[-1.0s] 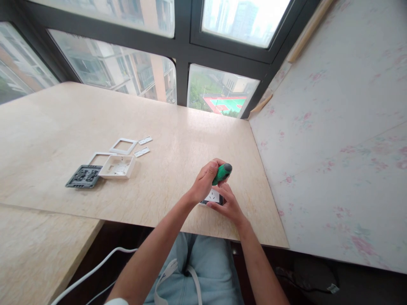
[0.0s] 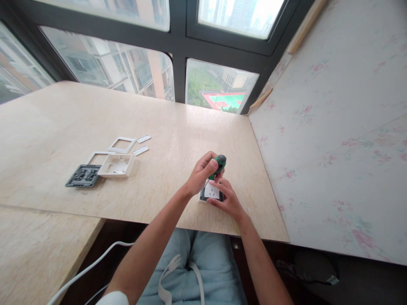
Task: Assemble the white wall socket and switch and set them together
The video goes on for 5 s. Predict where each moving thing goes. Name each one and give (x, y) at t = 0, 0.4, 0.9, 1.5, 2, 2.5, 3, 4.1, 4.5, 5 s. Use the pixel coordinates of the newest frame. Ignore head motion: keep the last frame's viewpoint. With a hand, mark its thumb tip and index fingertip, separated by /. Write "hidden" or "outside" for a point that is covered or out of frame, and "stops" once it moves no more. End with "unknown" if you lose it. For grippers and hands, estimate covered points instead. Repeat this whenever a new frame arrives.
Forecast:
left hand: (216, 161)/(218, 167) (216, 162)/(221, 173) (199, 150)/(215, 174) (206, 154)/(216, 177) (215, 170)/(211, 167) (205, 166)/(212, 162) (205, 161)/(215, 171) (212, 164)/(216, 165) (214, 170)/(212, 163) (209, 161)/(218, 163)

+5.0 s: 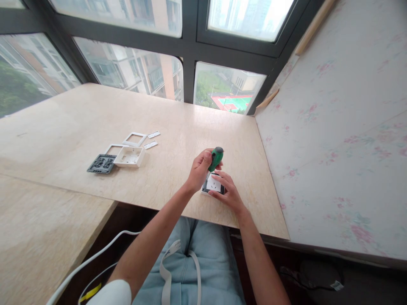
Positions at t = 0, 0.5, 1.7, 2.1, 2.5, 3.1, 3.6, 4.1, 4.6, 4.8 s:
green-handled screwdriver: (215, 162) (218, 162) (215, 161) (213, 154) (216, 159) (212, 158) (211, 158) (212, 160) (219, 161) (220, 161)
left hand: (211, 151)/(220, 155) (216, 156)/(218, 160) (210, 143)/(224, 153) (223, 156)/(215, 154) (226, 168)/(221, 150) (207, 143)/(220, 153) (206, 134)/(216, 162) (202, 147)/(217, 162) (227, 167)/(215, 157) (227, 165)/(220, 155)

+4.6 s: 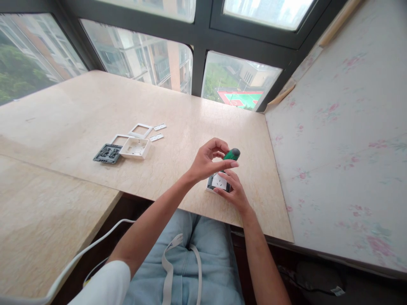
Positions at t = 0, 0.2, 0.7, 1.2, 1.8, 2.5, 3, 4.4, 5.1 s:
green-handled screwdriver: (230, 158) (230, 158) (223, 159) (228, 152) (228, 159) (216, 150) (196, 169) (201, 178) (203, 180)
left hand: (239, 165)/(225, 154) (238, 163)/(231, 151) (225, 152)/(231, 151) (234, 155)/(231, 150) (229, 152)/(239, 158) (209, 122)/(225, 140) (213, 163)/(205, 163) (217, 186)/(208, 178) (216, 194)/(218, 176)

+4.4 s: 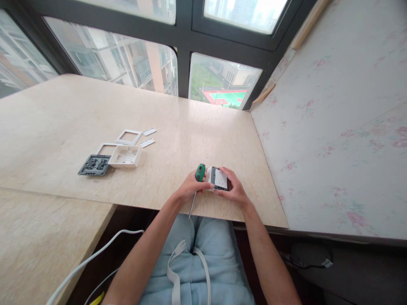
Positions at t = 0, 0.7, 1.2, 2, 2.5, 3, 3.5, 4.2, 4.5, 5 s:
left hand: (215, 186)/(206, 179) (216, 194)/(215, 176) (216, 196)/(215, 178) (215, 182)/(210, 182) (212, 179)/(205, 179) (212, 178)/(204, 179) (212, 178)/(205, 180) (212, 177)/(204, 177) (213, 176)/(203, 177) (215, 171)/(205, 179)
right hand: (215, 192)/(219, 168) (213, 196)/(218, 168) (215, 194)/(219, 169) (212, 196)/(221, 168) (213, 195)/(220, 166) (213, 193)/(220, 168) (213, 192)/(221, 168) (214, 191)/(224, 166) (216, 187)/(230, 166) (213, 182)/(236, 169)

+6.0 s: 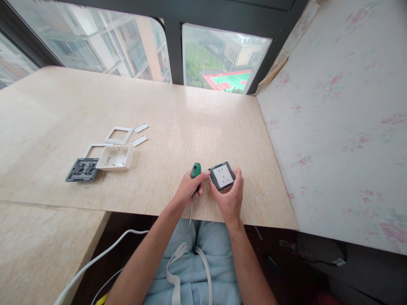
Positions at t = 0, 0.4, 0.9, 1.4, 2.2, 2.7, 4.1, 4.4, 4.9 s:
green-handled screwdriver: (195, 176) (194, 177) (197, 179) (191, 180) (185, 184) (187, 186) (258, 175) (253, 174) (251, 176)
white wall socket with dark rim and back box: (222, 176) (223, 178) (222, 178) (218, 178) (217, 177) stops
left hand: (211, 171)/(204, 180) (210, 171)/(206, 177) (212, 174)/(209, 172) (203, 172)/(205, 172) (192, 171)/(193, 173) (180, 166)/(186, 169) (206, 183)/(199, 167) (213, 195)/(207, 165) (214, 193)/(210, 163)
right hand: (212, 182)/(238, 167) (215, 182)/(233, 169) (212, 181)/(233, 168) (208, 190)/(228, 174) (216, 189)/(225, 174) (216, 190)/(225, 174) (263, 188)/(258, 184) (259, 188)/(256, 182) (255, 190)/(254, 186)

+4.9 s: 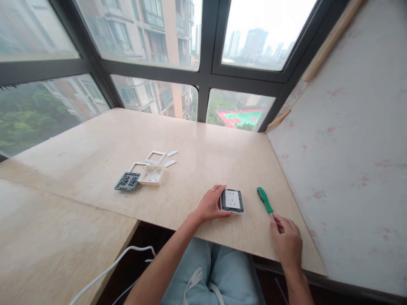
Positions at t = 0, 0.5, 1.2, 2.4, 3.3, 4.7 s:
white square cover frame: (155, 158) (155, 158) (155, 158) (155, 153) (231, 181) (231, 195)
left hand: (232, 215)/(229, 187) (233, 219)/(229, 187) (236, 218)/(232, 194) (235, 216)/(231, 192) (230, 206)/(217, 177) (230, 210)/(223, 179)
right hand: (273, 220)/(272, 215) (272, 217)/(272, 212) (181, 162)/(178, 163) (161, 163)/(159, 161) (226, 192)/(228, 189) (240, 212)/(239, 185)

